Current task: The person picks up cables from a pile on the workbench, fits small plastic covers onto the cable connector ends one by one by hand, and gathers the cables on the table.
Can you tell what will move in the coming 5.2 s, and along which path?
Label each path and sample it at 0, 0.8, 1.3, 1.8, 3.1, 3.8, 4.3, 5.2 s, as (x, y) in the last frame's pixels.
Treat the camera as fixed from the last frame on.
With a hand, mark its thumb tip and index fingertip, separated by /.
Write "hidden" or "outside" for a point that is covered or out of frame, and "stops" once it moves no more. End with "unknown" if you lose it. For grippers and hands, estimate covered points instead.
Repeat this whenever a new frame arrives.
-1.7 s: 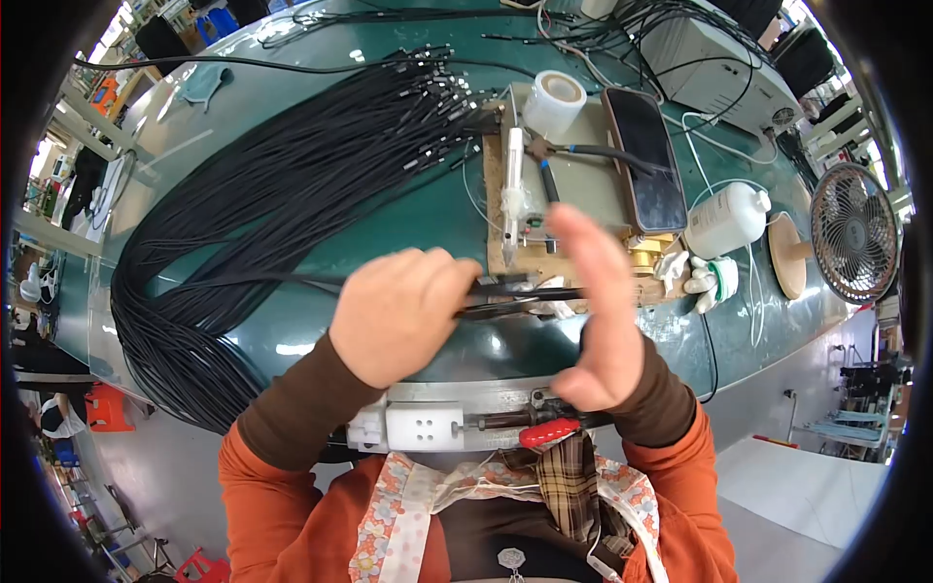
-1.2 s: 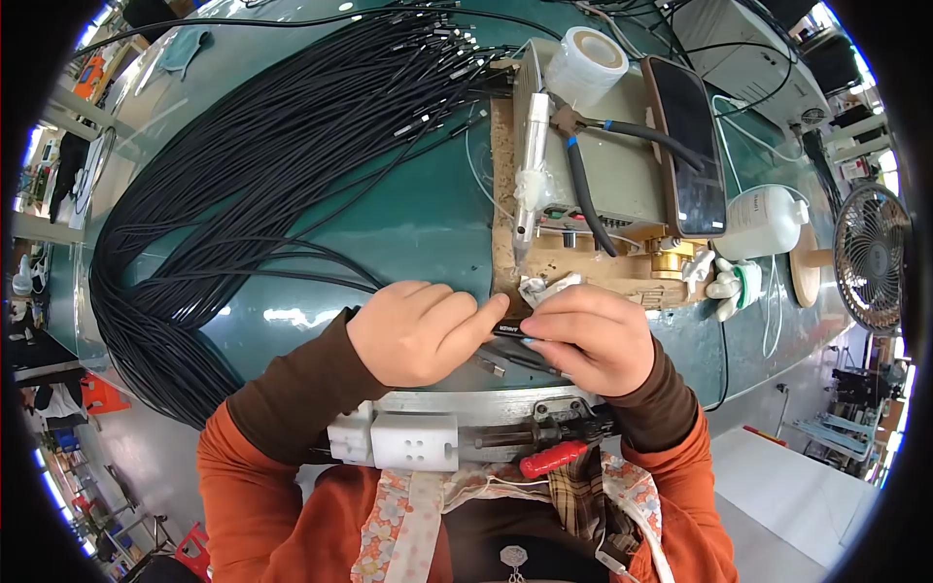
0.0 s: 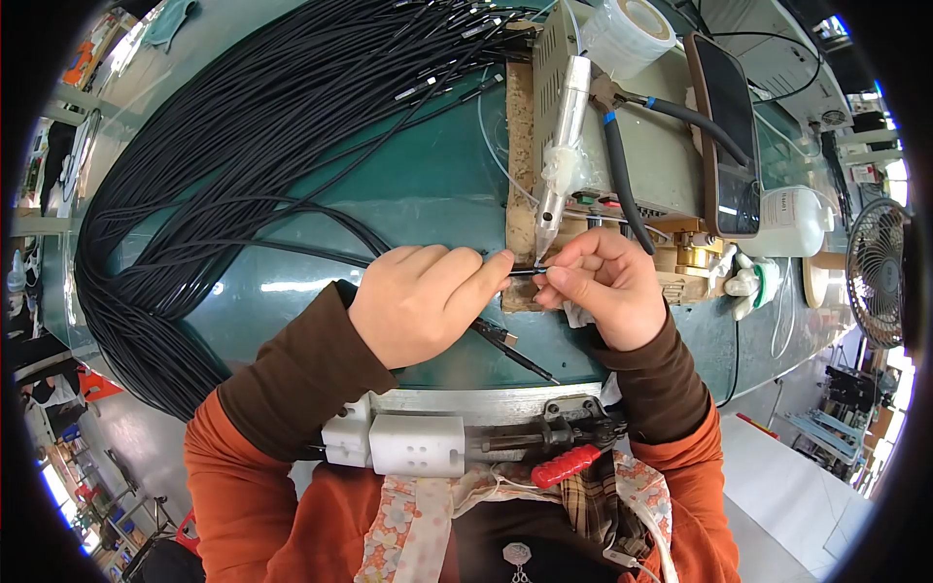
small bunch of black cables: (372, 257) (382, 261) (404, 269) (405, 278) (376, 251) (387, 256) (402, 261) (386, 252)
left hand: (490, 278)/(499, 254) (496, 332)/(479, 333) (510, 359)/(501, 349) (496, 348)/(510, 336) (488, 282)/(498, 264) (501, 327)/(508, 313) (506, 330)/(512, 319) (494, 280)/(502, 264)
right hand: (552, 276)/(554, 262) (580, 313)/(576, 313) (579, 331)/(580, 326) (541, 382)/(532, 367) (552, 279)/(553, 265) (555, 314)/(557, 299) (544, 337)/(547, 332) (559, 268)/(558, 276)

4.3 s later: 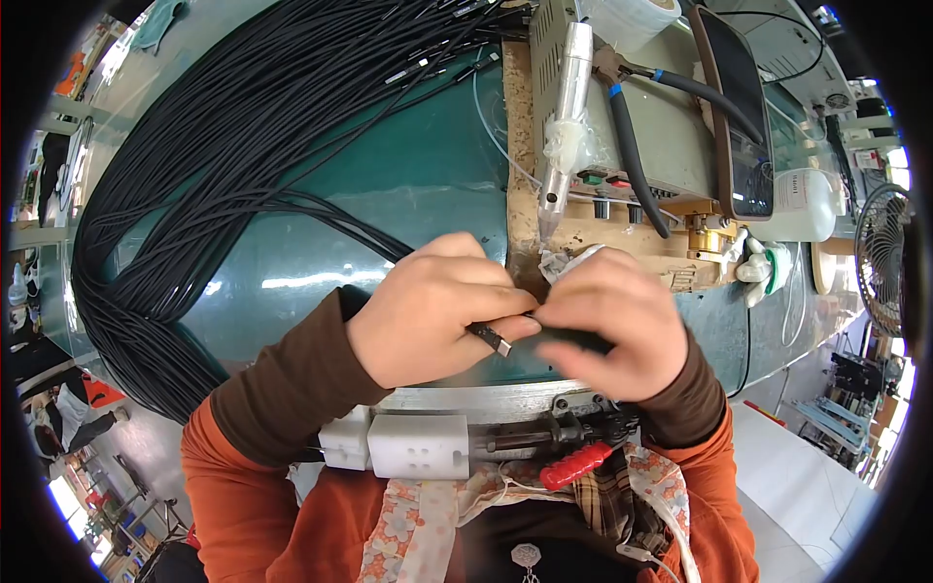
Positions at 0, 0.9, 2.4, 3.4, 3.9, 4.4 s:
small bunch of black cables: (397, 252) (381, 243) (360, 233) (306, 409) (331, 441) (331, 441)
left hand: (509, 323)/(515, 311) (495, 269)/(502, 252) (472, 325)/(494, 297) (354, 494)/(352, 483) (262, 349)/(261, 315) (293, 129)/(293, 99)
right hand: (550, 330)/(553, 325) (565, 255)/(564, 263) (570, 365)/(573, 357) (543, 295)/(541, 295) (547, 284)/(547, 288) (551, 287)/(548, 292)

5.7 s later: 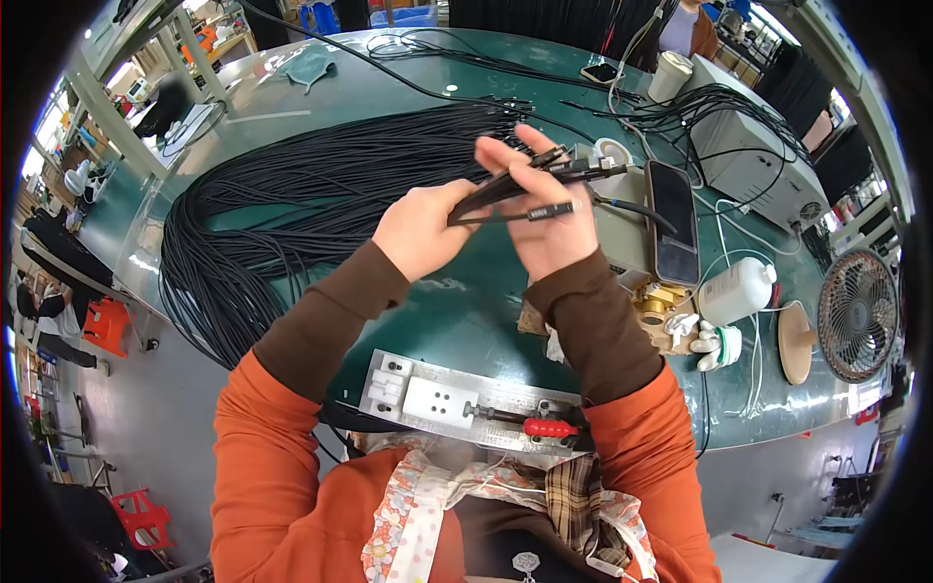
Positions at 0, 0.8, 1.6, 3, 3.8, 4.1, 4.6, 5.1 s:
thick bunch of black cables: (466, 204) (406, 293) (419, 258) (451, 269) (450, 264) (446, 264) (448, 269) (454, 265)
left hand: (470, 227)/(474, 208) (496, 317)/(513, 294) (496, 298)/(511, 284) (510, 301)/(520, 291) (509, 293)/(516, 288) (509, 303)/(512, 299) (510, 311)/(512, 311) (517, 313)/(522, 304)
right hand: (518, 167)/(514, 135) (560, 341)/(534, 307) (568, 326)/(562, 304) (551, 303)/(552, 298) (554, 297)/(555, 290) (549, 308)/(550, 295) (536, 339)/(541, 326) (545, 320)/(546, 307)

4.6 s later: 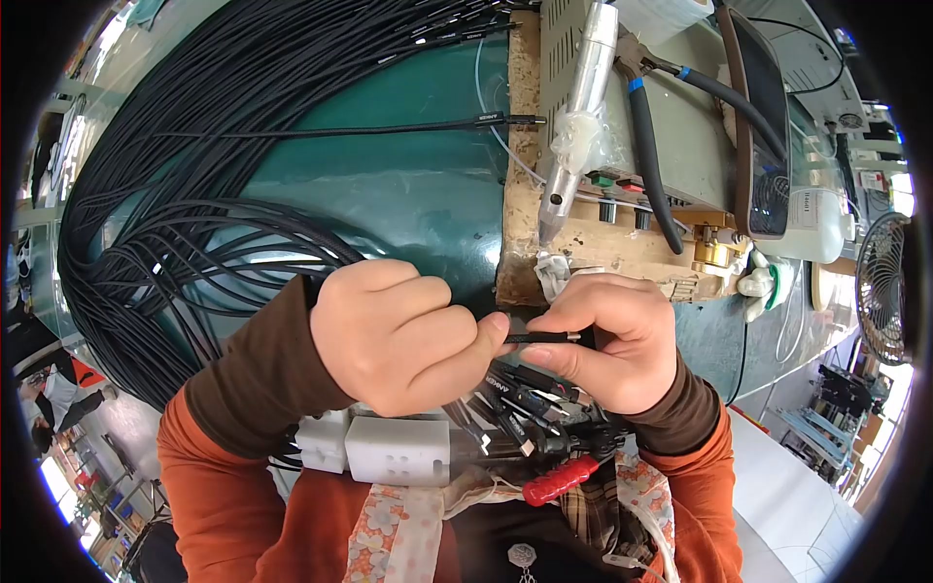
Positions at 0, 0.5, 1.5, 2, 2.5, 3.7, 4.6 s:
thick bunch of black cables: (335, 257) (345, 245) (341, 241) (337, 248) (335, 248) (337, 245) (349, 241)
left hand: (478, 316)/(482, 318) (491, 313)/(499, 300) (464, 269)/(485, 246) (479, 285)/(486, 275) (485, 315)/(493, 299) (481, 307)/(488, 300) (468, 283)/(490, 257)
right hand: (534, 358)/(542, 342) (548, 321)/(551, 305) (561, 262)/(563, 243) (566, 279)/(563, 261) (559, 313)/(558, 299) (570, 374)/(581, 362) (559, 255)/(556, 242)

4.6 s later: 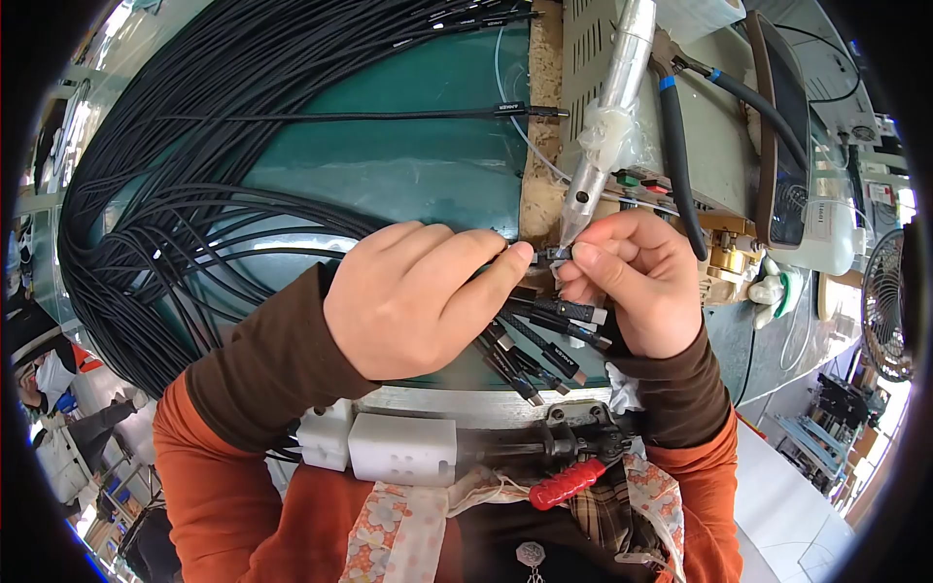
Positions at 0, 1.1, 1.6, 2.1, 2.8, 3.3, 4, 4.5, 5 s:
thick bunch of black cables: (359, 232) (346, 240) (345, 251) (349, 250) (342, 255) (353, 247) (328, 243) (331, 247) (331, 250)
left hand: (484, 280)/(508, 254) (488, 298)/(517, 279) (491, 316)/(505, 313) (501, 321)/(500, 321) (519, 338)/(514, 325) (488, 335)/(475, 332) (478, 343)/(466, 332) (478, 334)/(472, 330) (477, 336)/(476, 329)
right hand: (580, 255)/(576, 240) (582, 299)/(575, 277) (554, 337)/(559, 312) (548, 360)/(564, 345) (590, 358)/(581, 332) (582, 360)/(576, 324) (587, 387)/(578, 369) (574, 394)/(575, 369) (565, 399)/(564, 376)

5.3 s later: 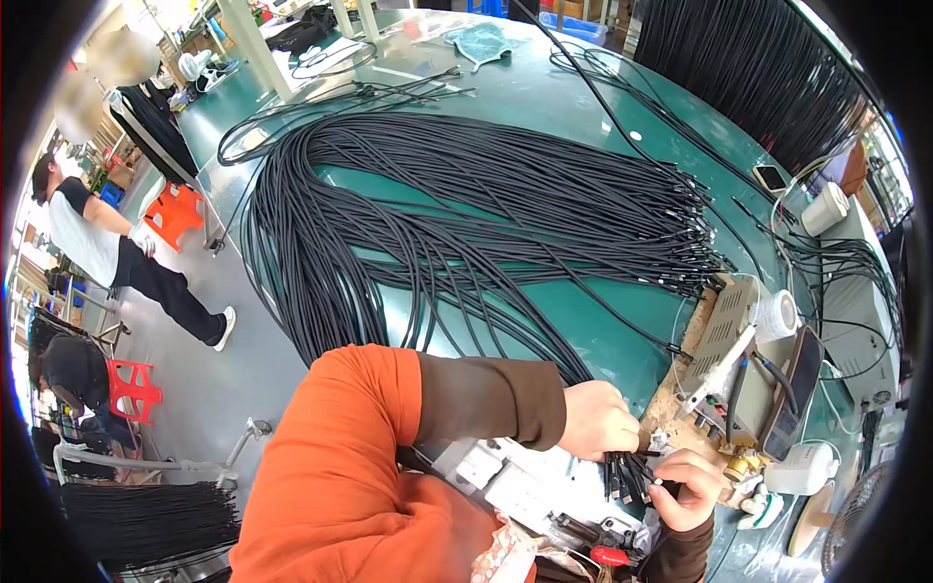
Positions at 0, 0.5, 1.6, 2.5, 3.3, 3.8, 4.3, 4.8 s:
thick bunch of black cables: (571, 367) (569, 370) (583, 369) (602, 365) (593, 366) (580, 372) (603, 374) (609, 372)
left hand: (611, 449)/(617, 442) (606, 451)/(610, 443) (622, 450)/(643, 441) (633, 417)/(651, 408) (628, 430)/(650, 421) (633, 439)/(647, 432) (631, 446)/(640, 440) (640, 439)/(649, 432)
right hand: (646, 490)/(653, 476) (647, 486)/(653, 473) (651, 478)/(659, 469) (674, 428)/(678, 422) (666, 449)/(668, 442) (638, 455)/(647, 449) (647, 467)/(657, 458) (658, 473)/(669, 461)

